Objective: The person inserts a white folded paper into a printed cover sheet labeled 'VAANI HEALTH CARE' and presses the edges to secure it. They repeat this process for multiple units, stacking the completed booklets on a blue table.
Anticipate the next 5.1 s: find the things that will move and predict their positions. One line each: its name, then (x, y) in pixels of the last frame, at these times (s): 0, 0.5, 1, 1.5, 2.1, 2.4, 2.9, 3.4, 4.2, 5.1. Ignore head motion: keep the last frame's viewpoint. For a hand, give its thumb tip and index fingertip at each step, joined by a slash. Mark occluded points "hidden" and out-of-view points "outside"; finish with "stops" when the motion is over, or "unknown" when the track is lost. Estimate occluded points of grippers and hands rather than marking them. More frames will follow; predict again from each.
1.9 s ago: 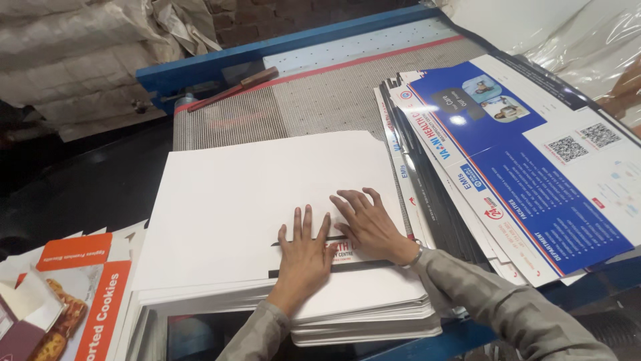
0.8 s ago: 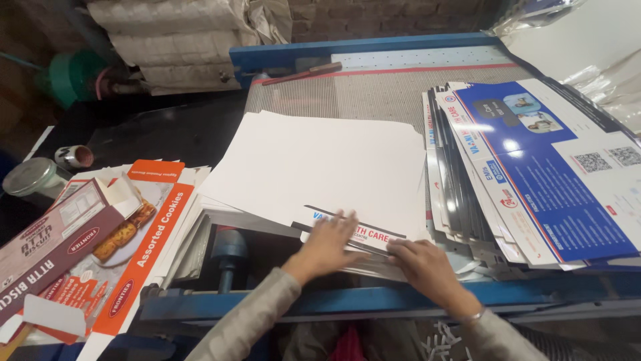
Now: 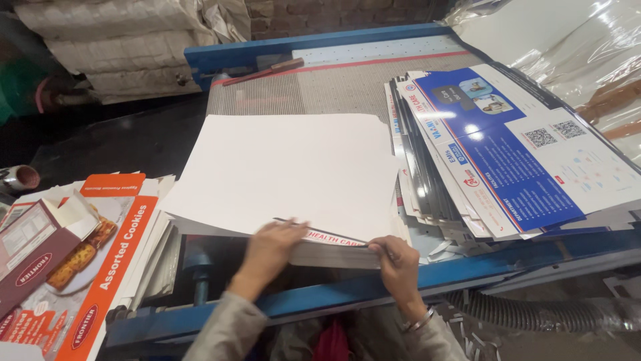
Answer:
printed Vaani Health Care folder: (288, 175) (285, 153) (519, 120) (504, 133) (513, 144) stops
printed Vaani Health Care folder: hidden (288, 173) (288, 173) (288, 173) (278, 167) (275, 168) (272, 157) stops
left hand: (298, 237)/(308, 227) (310, 208)/(287, 173) (337, 285)/(333, 243) (336, 294)/(335, 241) (378, 247)/(366, 214) (373, 214)/(366, 209) (367, 214)/(367, 209) stops
right hand: (372, 244)/(373, 243) (444, 208)/(434, 196) (621, 183)/(629, 160) (563, 177)/(576, 152) (380, 213)/(378, 210) (378, 209)/(377, 201) (371, 209)/(373, 203) (374, 211)/(374, 201) (373, 211)/(374, 202) (409, 228)/(415, 227)

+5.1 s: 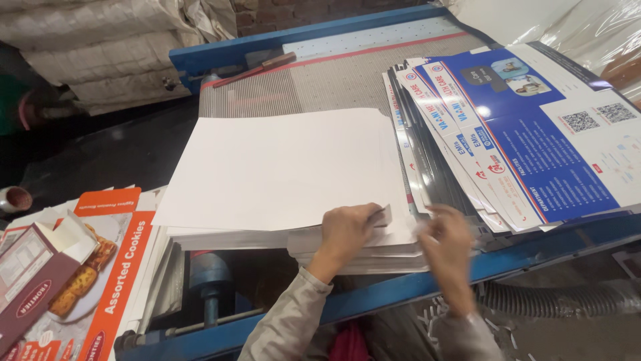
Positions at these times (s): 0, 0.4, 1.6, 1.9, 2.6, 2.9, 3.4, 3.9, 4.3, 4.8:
printed Vaani Health Care folder: (283, 171) (281, 176) (283, 161) (285, 157) (289, 144) (292, 152) (284, 153) (287, 161) (286, 156) (293, 179)
left hand: (382, 217)/(378, 214) (381, 207)/(373, 206) (363, 194)/(365, 173) (357, 196)/(357, 184) (355, 194)/(355, 162) (354, 197)/(356, 168) (366, 188)/(352, 158) (346, 189)/(341, 170) (303, 178)/(296, 163) (361, 250)/(366, 237)
right hand: (427, 230)/(433, 228) (456, 260)/(459, 249) (371, 193)/(379, 185) (339, 180)/(340, 158) (351, 185)/(343, 154) (343, 181)/(342, 155) (364, 146)/(368, 139) (345, 186)/(348, 164) (341, 203)/(345, 183) (391, 252)/(389, 241)

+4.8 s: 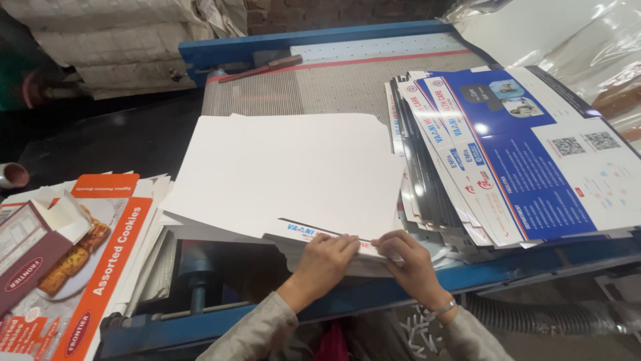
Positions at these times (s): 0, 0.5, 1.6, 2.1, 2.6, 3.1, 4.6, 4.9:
printed Vaani Health Care folder: (288, 178) (285, 183) (373, 130) (553, 145) (544, 149) stops
left hand: (350, 254)/(357, 242) (368, 252)/(356, 259) (232, 185)/(176, 158) (359, 257)/(342, 212) (367, 260)/(339, 221) (384, 211)/(379, 208) (366, 225)/(360, 224) (366, 227)/(362, 222)
right hand: (380, 258)/(379, 247) (370, 257)/(370, 253) (589, 135)/(576, 146) outside (393, 256)/(390, 209) (392, 202)/(390, 202) (367, 218)/(367, 213) (369, 218)/(369, 215)

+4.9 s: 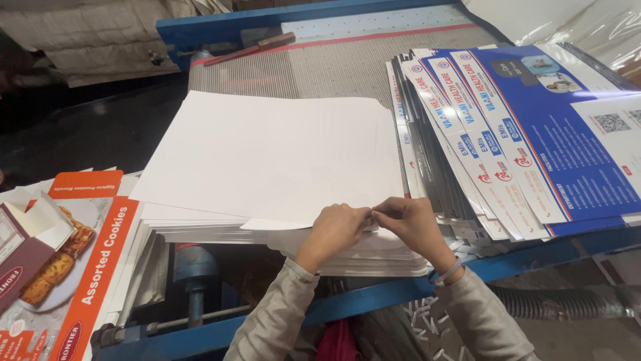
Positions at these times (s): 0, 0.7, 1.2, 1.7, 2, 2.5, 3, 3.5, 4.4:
printed Vaani Health Care folder: (275, 160) (273, 161) (268, 157) (260, 159) (263, 153) (261, 152) (265, 147) (268, 154) (263, 155)
left hand: (371, 222)/(366, 218) (370, 220)/(365, 217) (364, 214)/(359, 214) (365, 209)/(358, 209) (364, 204)/(359, 201) (355, 199)/(352, 196) (354, 199)/(352, 196) (362, 202)/(356, 198) (317, 171)/(311, 153)
right hand: (375, 214)/(374, 211) (374, 217)/(375, 208) (454, 223)/(462, 225) (419, 263)/(422, 233) (418, 247)/(430, 222) (360, 198)/(360, 190) (485, 238)/(493, 239) (380, 218)/(378, 204) (365, 173)/(369, 173)

